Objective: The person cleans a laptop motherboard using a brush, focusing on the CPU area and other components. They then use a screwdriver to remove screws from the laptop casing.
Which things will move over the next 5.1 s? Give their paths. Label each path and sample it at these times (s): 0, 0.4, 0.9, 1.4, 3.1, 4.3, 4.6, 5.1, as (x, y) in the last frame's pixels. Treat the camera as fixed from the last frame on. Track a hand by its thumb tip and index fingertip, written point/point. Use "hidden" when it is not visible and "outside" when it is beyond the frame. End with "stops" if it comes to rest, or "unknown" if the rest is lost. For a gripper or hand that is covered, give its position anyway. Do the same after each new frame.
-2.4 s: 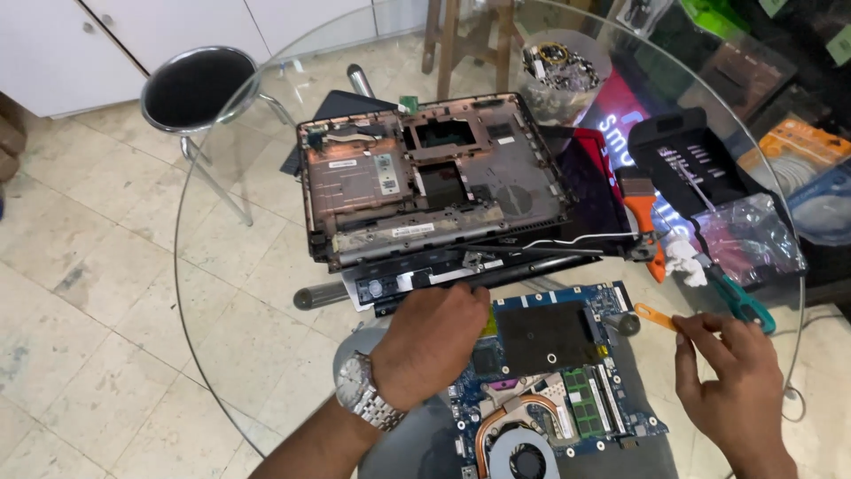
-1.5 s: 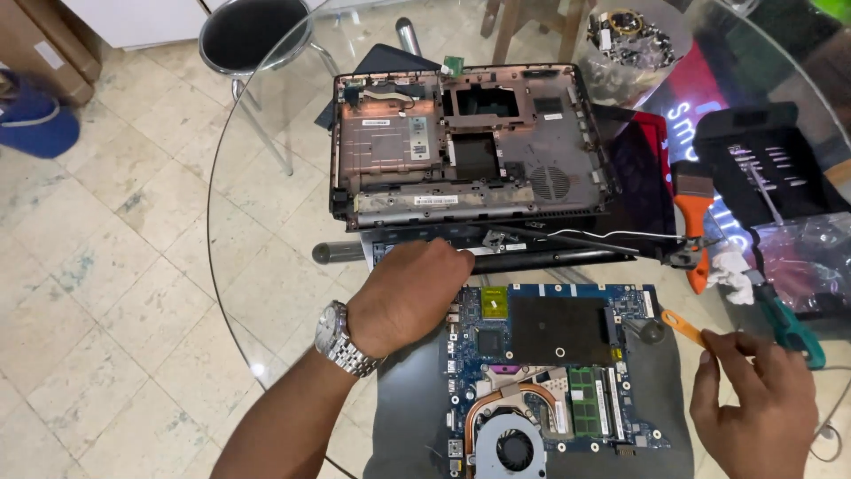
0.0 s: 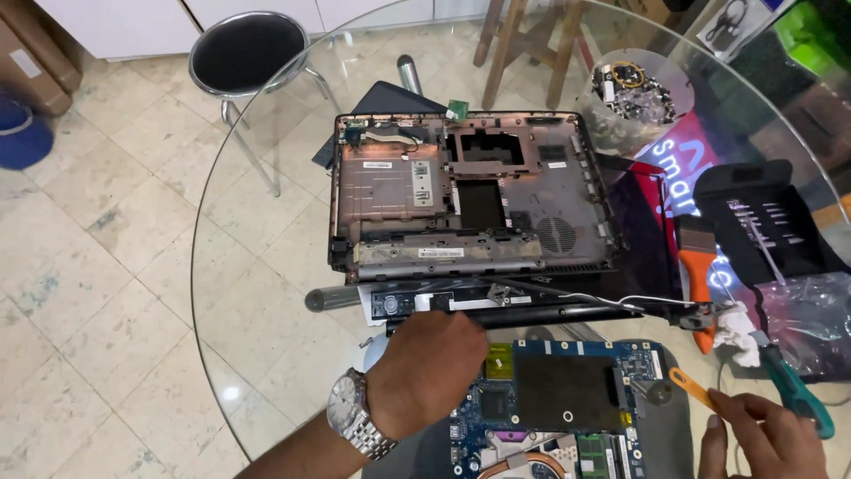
green-handled screwdriver: (790, 386) (790, 386) (790, 386) (790, 386) (707, 297) (589, 412) (602, 451) (594, 446)
left hand: (460, 365)/(455, 378) (454, 350)/(445, 374) (440, 348)/(439, 372) (501, 341)/(473, 359) (607, 361)/(609, 345) (552, 440)/(546, 435) (560, 448)/(538, 445) outside/(589, 472)
right hand: (718, 421)/(712, 394) (717, 416)/(718, 387) (716, 417)/(714, 389) (725, 416)/(707, 399) (744, 270)/(706, 278) (596, 459)/(580, 356) outside/(594, 398) outside/(604, 420)

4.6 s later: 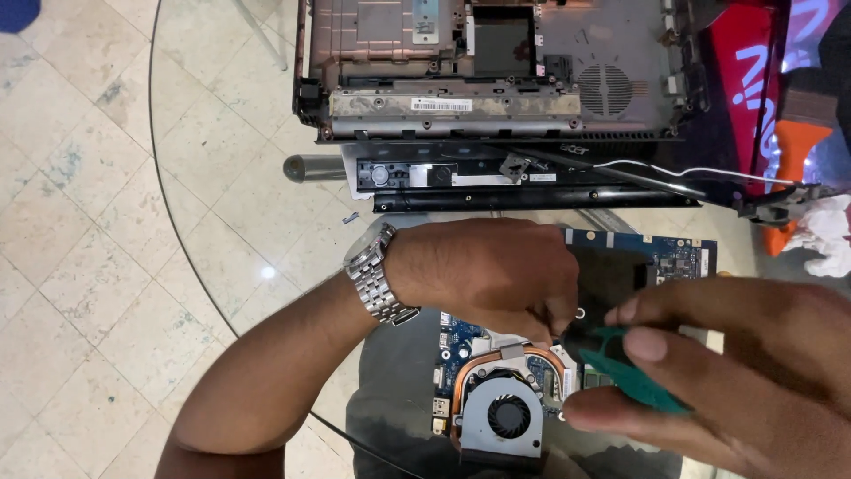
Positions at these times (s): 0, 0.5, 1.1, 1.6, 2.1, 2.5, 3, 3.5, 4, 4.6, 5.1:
green-handled screwdriver: (614, 357) (607, 354) (611, 351) (601, 355) (605, 346) (604, 349) (607, 326) (637, 304) (638, 308) (620, 326) (603, 356)
left hand: (564, 352)/(538, 346) (580, 402)/(596, 386) (586, 400)/(609, 370) (605, 414)/(630, 372) (615, 383)/(601, 343) (611, 404)/(599, 348) (608, 384)/(617, 333) (620, 372)/(595, 320) (608, 372)/(579, 327) (594, 372)/(585, 329) (600, 392)/(599, 350)
right hand: (640, 423)/(620, 298) (627, 421)/(628, 326) (669, 401)/(663, 340) (680, 393)/(641, 367) (631, 410)/(650, 339) (597, 401)/(632, 357) (610, 397)/(646, 315) (631, 358)/(675, 224) (620, 359)/(680, 229) (602, 400)/(644, 277) (660, 426)/(643, 368)

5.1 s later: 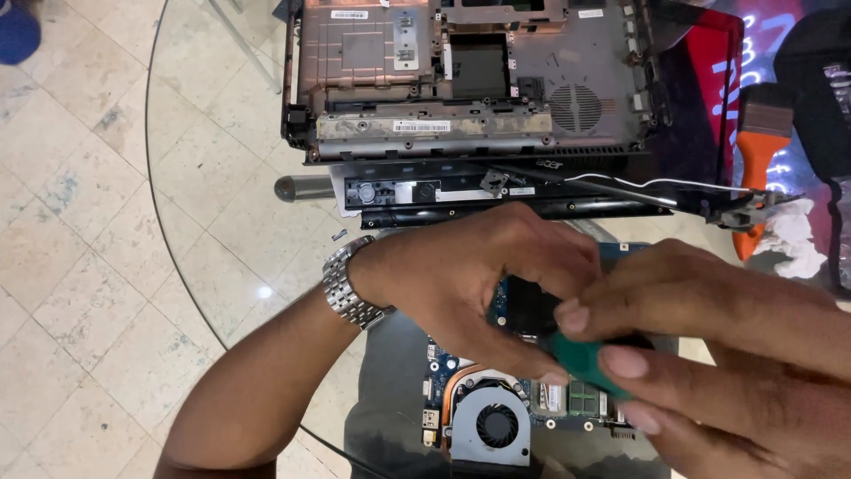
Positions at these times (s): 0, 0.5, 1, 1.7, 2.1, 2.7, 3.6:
green-handled screwdriver: (581, 357) (581, 333) (603, 302) (691, 300) (675, 295) (688, 284) (654, 314)
left hand: (569, 386)/(567, 347) (575, 384)/(601, 336) (575, 379)/(538, 326) (516, 343)/(522, 334) (517, 321)/(494, 329) (482, 305)/(469, 321) (510, 360)/(529, 329)
right hand: (625, 416)/(602, 360) (622, 379)/(626, 328) (594, 344)/(612, 258) (729, 282)/(758, 206) (699, 294)/(757, 208) (735, 269)/(784, 172) (655, 352)/(761, 239)

